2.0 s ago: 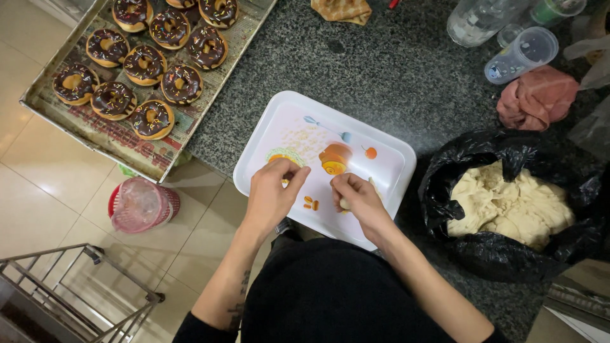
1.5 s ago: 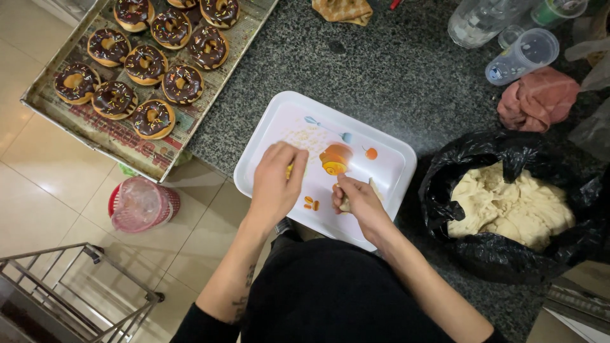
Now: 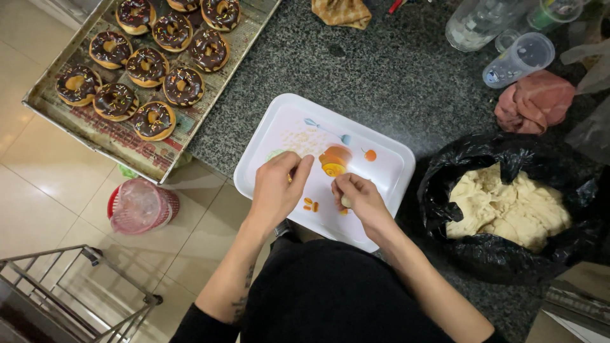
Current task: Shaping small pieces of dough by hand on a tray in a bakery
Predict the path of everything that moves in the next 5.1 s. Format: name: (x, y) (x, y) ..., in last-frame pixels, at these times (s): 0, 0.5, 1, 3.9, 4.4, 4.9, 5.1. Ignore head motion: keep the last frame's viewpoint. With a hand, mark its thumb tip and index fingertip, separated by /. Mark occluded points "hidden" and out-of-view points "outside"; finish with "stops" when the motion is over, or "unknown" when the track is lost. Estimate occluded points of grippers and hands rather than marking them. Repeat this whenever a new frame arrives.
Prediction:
left hand: (311, 159)/(302, 176) (312, 152)/(310, 151) (333, 189)/(338, 172) (318, 139)/(311, 152) (316, 146)/(309, 155) (317, 159)/(314, 164) (323, 163)/(323, 164)

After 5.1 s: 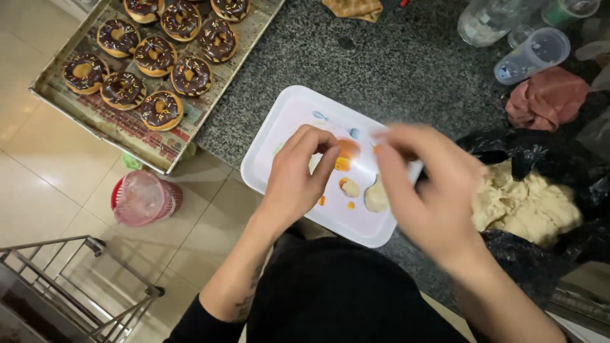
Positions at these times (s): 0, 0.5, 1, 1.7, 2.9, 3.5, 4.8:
left hand: (334, 150)/(333, 151) (339, 159)/(344, 157) (311, 149)/(311, 152) (282, 132)/(280, 150) (309, 152)/(307, 166) (279, 143)/(278, 137) (280, 137)/(285, 147)
right hand: (385, 154)/(378, 150) (345, 160)/(333, 165) (349, 164)/(347, 176) (351, 162)/(352, 181) (351, 165)/(346, 181) (346, 163)/(348, 182) (348, 168)/(338, 171)

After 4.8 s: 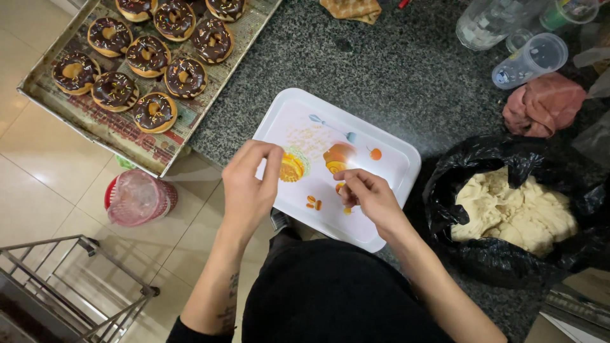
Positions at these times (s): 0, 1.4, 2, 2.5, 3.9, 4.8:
left hand: (277, 149)/(281, 158) (328, 191)/(330, 177) (330, 179)/(327, 179) (328, 174)/(325, 174) (342, 83)/(342, 93) (301, 108)/(306, 104)
right hand: (346, 176)/(335, 180) (338, 190)/(335, 173) (338, 186)/(341, 190) (341, 186)/(340, 184) (372, 103)/(372, 127) (380, 128)/(380, 146)

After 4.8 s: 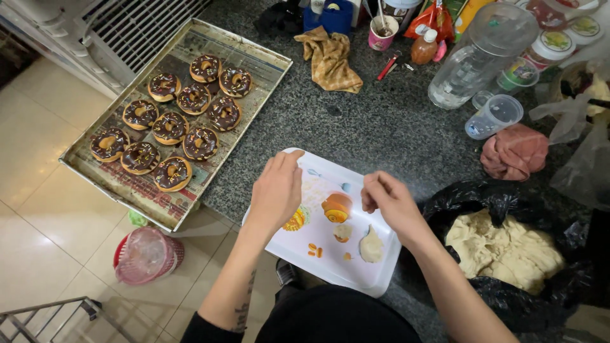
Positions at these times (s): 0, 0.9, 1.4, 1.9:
left hand: (297, 166)/(302, 162) (322, 163)/(317, 174) (321, 159)/(321, 162) (316, 166)/(318, 167)
right hand: (366, 179)/(367, 194) (359, 235)/(344, 225) unknown

